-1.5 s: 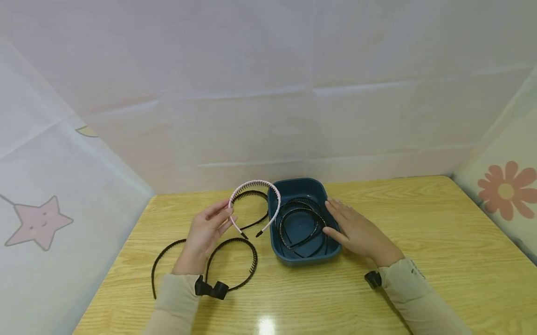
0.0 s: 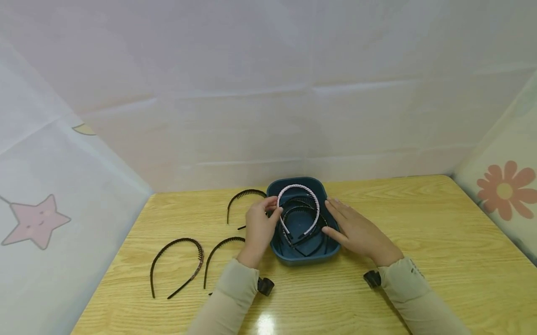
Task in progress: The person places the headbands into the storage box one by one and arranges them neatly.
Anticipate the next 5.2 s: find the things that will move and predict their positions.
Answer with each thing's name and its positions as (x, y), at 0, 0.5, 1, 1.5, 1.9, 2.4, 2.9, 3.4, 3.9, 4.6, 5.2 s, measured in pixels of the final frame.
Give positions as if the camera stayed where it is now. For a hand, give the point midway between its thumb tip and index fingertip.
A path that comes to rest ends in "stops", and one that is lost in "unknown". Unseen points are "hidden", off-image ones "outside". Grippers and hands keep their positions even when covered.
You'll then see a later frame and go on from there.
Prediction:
black toothed headband: (246, 203) (246, 203) (246, 203) (246, 203) (247, 207) (248, 207) (248, 207) (246, 206) (244, 196) (255, 188) (279, 192)
left hand: (273, 203) (267, 203) (240, 200) (222, 209) (221, 215) (222, 214) (224, 211) (223, 210) (219, 202) (228, 197) (255, 203)

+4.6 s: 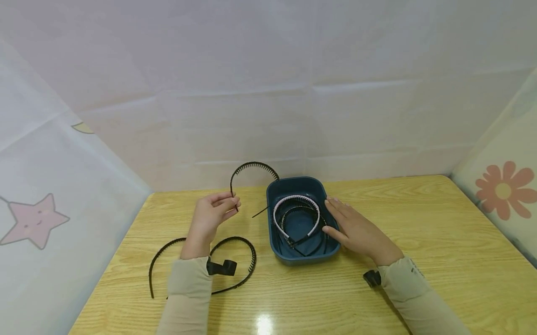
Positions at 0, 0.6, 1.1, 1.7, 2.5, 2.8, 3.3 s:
black toothed headband: (255, 187) (279, 192) (290, 196) (294, 200) (296, 211) stops
left hand: (228, 197) (254, 202) (267, 206) (273, 208) (264, 205) (251, 207) unknown

